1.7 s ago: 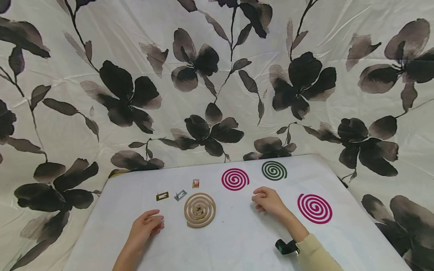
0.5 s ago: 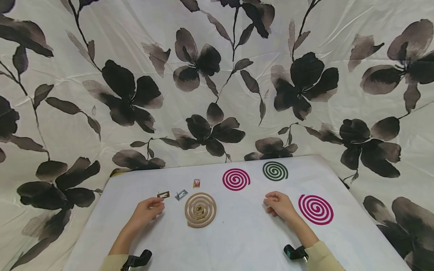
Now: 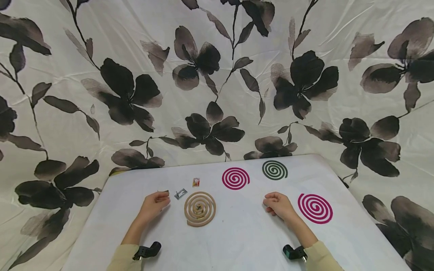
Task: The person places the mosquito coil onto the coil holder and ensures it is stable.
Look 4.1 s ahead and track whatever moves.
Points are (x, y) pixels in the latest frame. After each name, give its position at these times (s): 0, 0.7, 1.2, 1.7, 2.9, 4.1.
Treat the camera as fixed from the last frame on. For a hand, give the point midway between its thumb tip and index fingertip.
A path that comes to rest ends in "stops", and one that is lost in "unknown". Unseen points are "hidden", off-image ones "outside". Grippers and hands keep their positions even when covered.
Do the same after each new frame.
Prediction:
left hand: (164, 196) (170, 195) (172, 194) (172, 195) (172, 195) (171, 201)
right hand: (257, 198) (257, 199) (256, 197) (253, 193) (243, 178) (239, 178)

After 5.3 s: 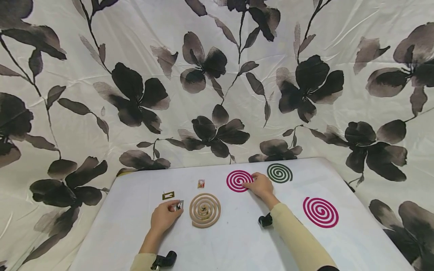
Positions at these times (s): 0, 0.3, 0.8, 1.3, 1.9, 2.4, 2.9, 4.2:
silver metal coil holder: (178, 205) (178, 206) (177, 207) (177, 208) (175, 213) (174, 216) stops
left hand: (176, 205) (176, 204) (175, 205) (175, 207) (173, 212) (171, 214) (170, 217) (181, 197)

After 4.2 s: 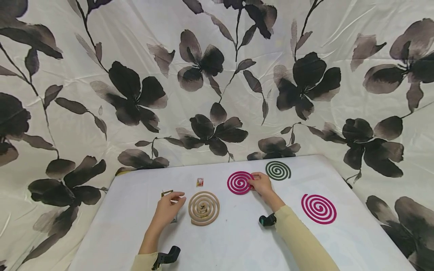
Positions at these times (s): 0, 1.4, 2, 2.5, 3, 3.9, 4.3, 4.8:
left hand: (179, 195) (209, 179) (216, 176) (217, 178) (218, 179) (222, 176) (226, 173) (226, 174)

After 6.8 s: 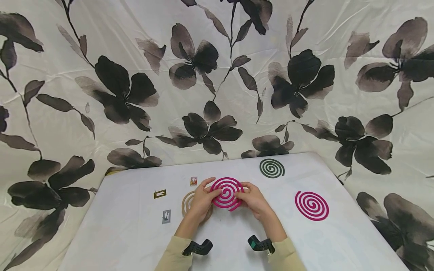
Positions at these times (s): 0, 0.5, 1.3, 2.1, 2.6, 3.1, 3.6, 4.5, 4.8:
pink spiral mosquito coil: (227, 193) (227, 201) (221, 207) (213, 215) (205, 217) (197, 219) (190, 219) (181, 219) (179, 220)
left hand: (213, 183) (213, 187) (209, 194) (203, 201) (195, 204) (187, 207) (180, 207) (171, 208) (170, 209)
right hand: (228, 188) (225, 191) (220, 196) (214, 203) (205, 206) (196, 208) (189, 207) (180, 207) (179, 208)

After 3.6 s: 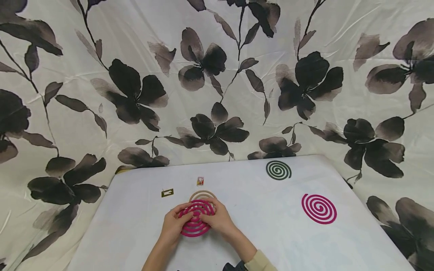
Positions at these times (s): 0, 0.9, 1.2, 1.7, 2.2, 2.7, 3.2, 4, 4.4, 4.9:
pink spiral mosquito coil: (197, 218) (188, 218) (186, 219) (184, 218) (181, 219) (177, 219) (176, 221) (170, 217) stops
left hand: (187, 205) (179, 207) (177, 207) (175, 207) (172, 208) (169, 208) (167, 210) (162, 206) stops
right hand: (195, 206) (186, 206) (186, 207) (184, 207) (180, 207) (177, 207) (175, 209) (170, 204) stops

